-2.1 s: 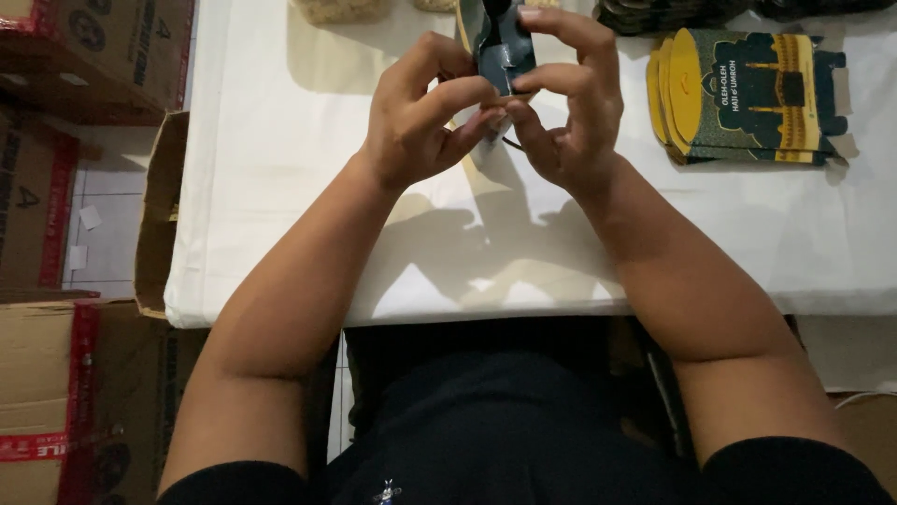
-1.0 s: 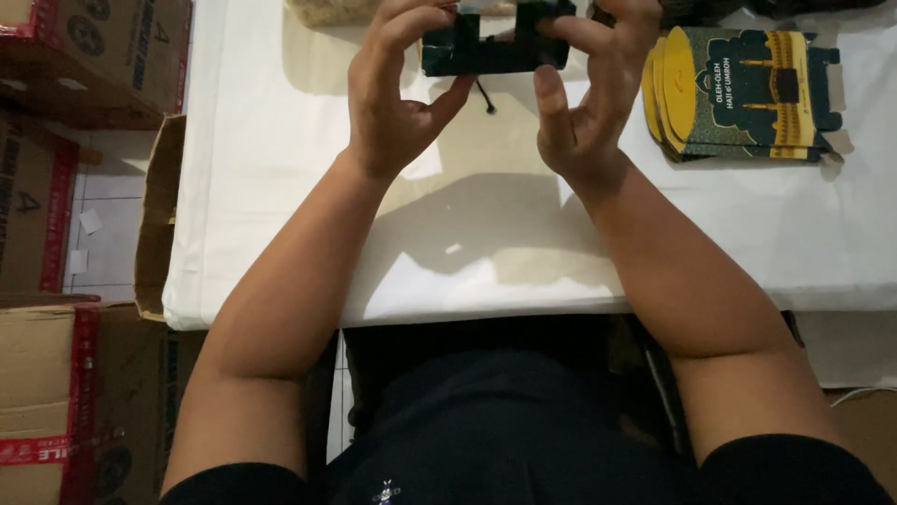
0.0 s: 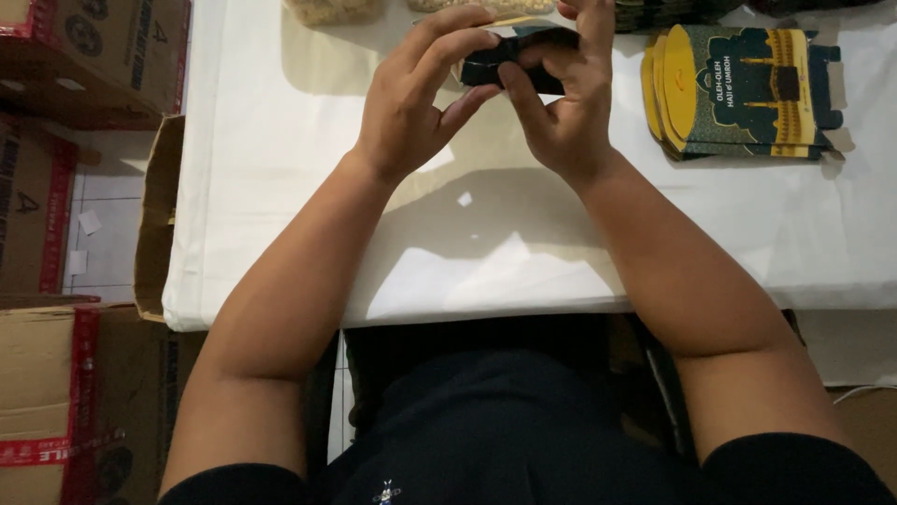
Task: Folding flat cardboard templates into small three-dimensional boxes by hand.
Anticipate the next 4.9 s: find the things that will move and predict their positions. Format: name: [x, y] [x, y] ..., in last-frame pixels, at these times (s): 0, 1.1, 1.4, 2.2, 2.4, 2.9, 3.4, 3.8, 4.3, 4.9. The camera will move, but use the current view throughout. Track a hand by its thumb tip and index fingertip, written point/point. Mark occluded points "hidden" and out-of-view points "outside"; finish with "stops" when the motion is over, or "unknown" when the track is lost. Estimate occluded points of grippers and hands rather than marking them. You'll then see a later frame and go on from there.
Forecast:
green and yellow cardboard gift box: [510, 59] [482, 58] [479, 56] [477, 32] [477, 32] [470, 32] [481, 53] [507, 68] [504, 65] [501, 59]
left hand: [499, 81]/[489, 39] [479, 68]/[489, 54] [491, 78]/[484, 65] [448, 36]/[428, 8] [447, 36]/[431, 9] [442, 36]/outside [495, 126]/outside [501, 128]/[489, 68] [502, 120]/[471, 58] [513, 125]/[477, 44]
right hand: [507, 65]/[522, 74] [514, 59]/[503, 44] [506, 64]/[495, 31] [524, 47]/[542, 1] [524, 45]/[539, 1] [517, 55]/[545, 6] [531, 148]/[516, 51] [519, 103]/[557, 5] [516, 71]/[542, 9] [508, 99]/[543, 5]

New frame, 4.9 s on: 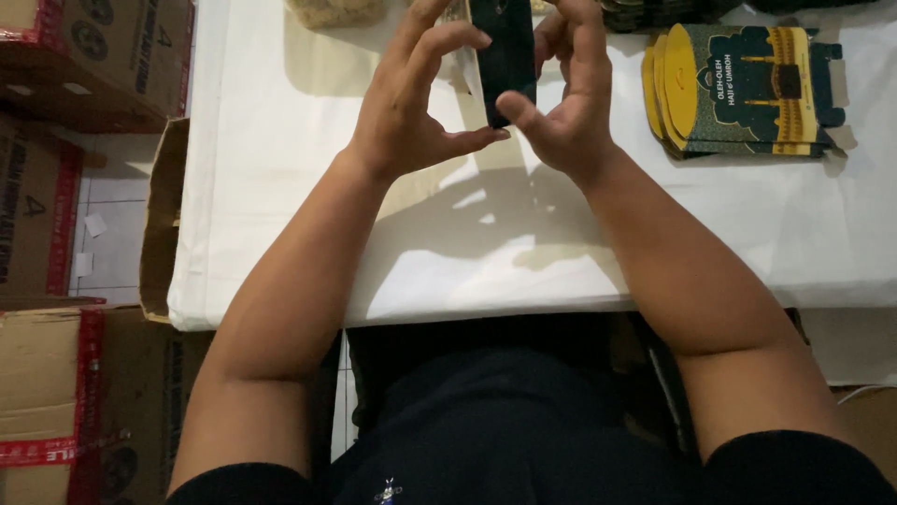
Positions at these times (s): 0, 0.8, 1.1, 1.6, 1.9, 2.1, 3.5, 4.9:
green and yellow cardboard gift box: [500, 59] [497, 80] [494, 78] [500, 56] [484, 23] [484, 22] [496, 68] [478, 65]
left hand: [513, 124]/[477, 44] [487, 130]/[467, 45] [484, 123]/[463, 47] [487, 72]/[483, 40] [429, 43]/[400, 1] outside [492, 99]/[499, 20] [460, 52]/[437, 38]
right hand: [507, 99]/[542, 4] [501, 117]/[546, 8] [501, 112]/[530, 46] [512, 92]/[546, 23] [520, 64]/outside [513, 50]/outside [524, 98]/[497, 75] [517, 44]/[532, 7]

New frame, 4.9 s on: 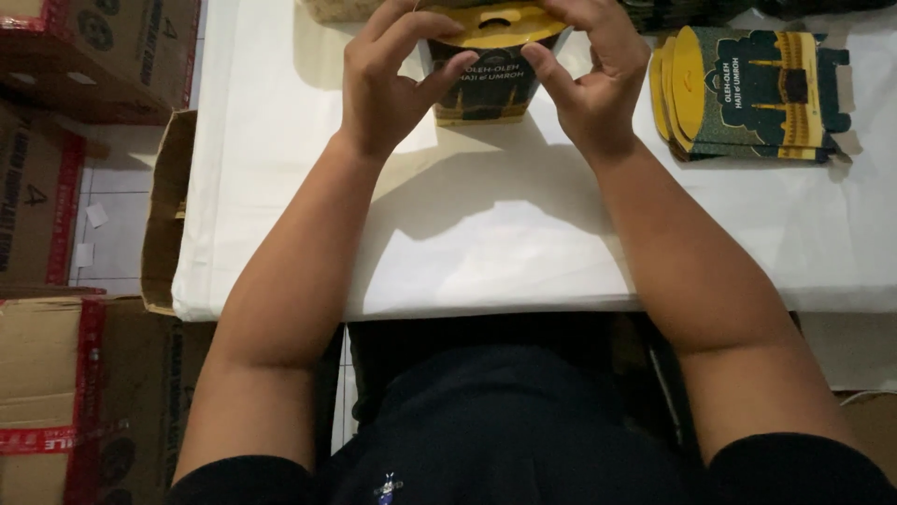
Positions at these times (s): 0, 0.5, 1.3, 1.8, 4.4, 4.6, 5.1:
left hand: [472, 49]/[450, 35] [473, 48]/[449, 38] [469, 39]/[451, 56] [448, 32]/[449, 35] [474, 67]/[476, 33] [488, 98]/[492, 62] [485, 97]/[493, 63]
right hand: [529, 42]/[544, 6] [528, 44]/[543, 7] [484, 68]/[483, 11] [541, 41]/[552, 8] [623, 103]/[631, 67] [734, 141]/[769, 61] [819, 86]/[813, 69]

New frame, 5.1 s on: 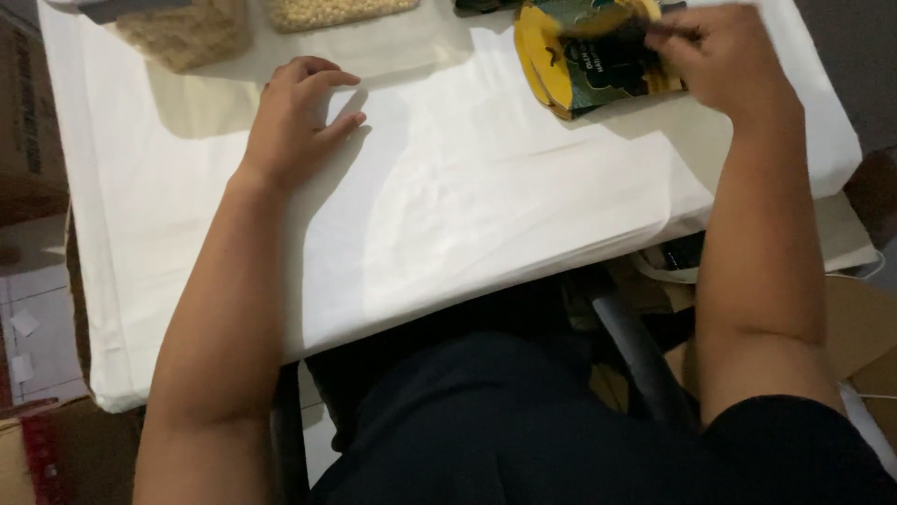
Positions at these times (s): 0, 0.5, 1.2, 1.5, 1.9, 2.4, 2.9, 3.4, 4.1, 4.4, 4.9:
green and yellow cardboard gift box: [610, 49] [317, 72] [289, 49] [300, 53] [300, 30] [293, 45] [288, 44] [291, 37] [304, 53] [309, 64] [305, 62]
left hand: [357, 119]/[355, 83] [220, 52]/[324, 79] [294, 68]/[225, 14] [362, 121]/[249, 3] [369, 116]/[240, 3] [324, 108]/[303, 71] [287, 93]/[272, 65] [346, 89]/[312, 24] [352, 101]/[335, 72] [348, 98]/[334, 70] [353, 116]/[323, 68]
right hand: [657, 36]/[648, 20] [350, 81]/[322, 65] [348, 43]/outside [361, 100]/[314, 36] [370, 66]/[358, 30] [357, 80]/[340, 37] [375, 59]/[361, 31] [354, 104]/[376, 34] [352, 74]/[366, 31] [347, 88]/[352, 52] [347, 117]/[352, 52]

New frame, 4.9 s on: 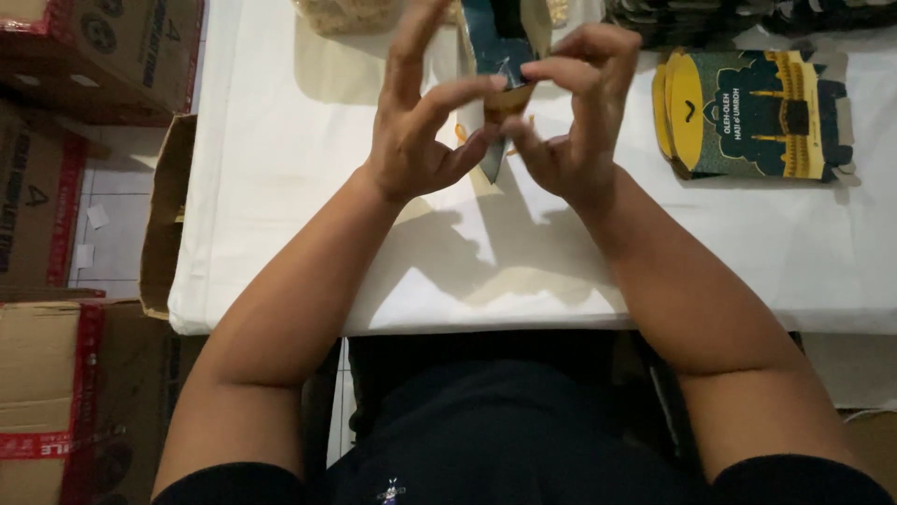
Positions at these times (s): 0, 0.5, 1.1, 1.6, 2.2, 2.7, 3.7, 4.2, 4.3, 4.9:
green and yellow cardboard gift box: [502, 70] [519, 46] [502, 62] [501, 66] [485, 50] [501, 41] [511, 56] [526, 67] [526, 65] [498, 62]
left hand: [501, 126]/[492, 74] [487, 92]/[472, 29] [507, 113]/[501, 70] [496, 105]/[491, 88] [503, 106]/[456, 52] [471, 75]/[442, 44] [468, 84]/[472, 53] [501, 109]/[490, 66] [498, 104]/[487, 69] [459, 95]/[499, 58]
right hand: [509, 130]/[535, 68] [542, 59]/[577, 3] [531, 103]/[533, 97] [513, 113]/[519, 94] [497, 143]/[492, 66] [587, 79]/[580, 29] [544, 57]/[537, 30] [512, 72]/[517, 49] [513, 73]/[520, 62] [547, 70]/[519, 16]

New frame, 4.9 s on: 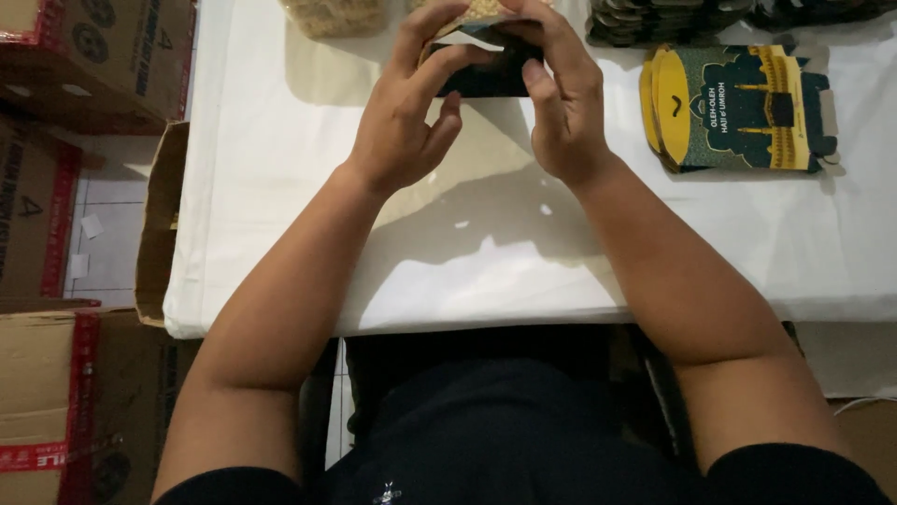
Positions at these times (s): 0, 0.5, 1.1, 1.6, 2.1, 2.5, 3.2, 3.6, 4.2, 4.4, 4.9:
green and yellow cardboard gift box: [485, 60] [470, 71] [460, 69] [473, 42] [461, 48] [474, 59] [492, 85] [489, 75] [488, 57] [493, 42] [491, 84]
left hand: [449, 94]/[486, 57] [464, 96]/[469, 73] [473, 85]/[465, 80] [439, 52]/[421, 18] [422, 48]/[391, 2] [452, 87]/outside [508, 143]/[479, 96] [502, 136]/[463, 81] [509, 139]/[472, 56] [494, 121]/[453, 13] [473, 129]/[455, 50]
right hand: [534, 67]/[504, 14] [495, 77]/[490, 28] [477, 96]/[490, 39] [518, 60]/[535, 10] [502, 78]/[519, 30] [477, 124]/[524, 46] [500, 112]/[528, 26] [494, 91]/[514, 16] [487, 117]/[526, 7] [499, 85]/[544, 3] [493, 127]/[532, 29]

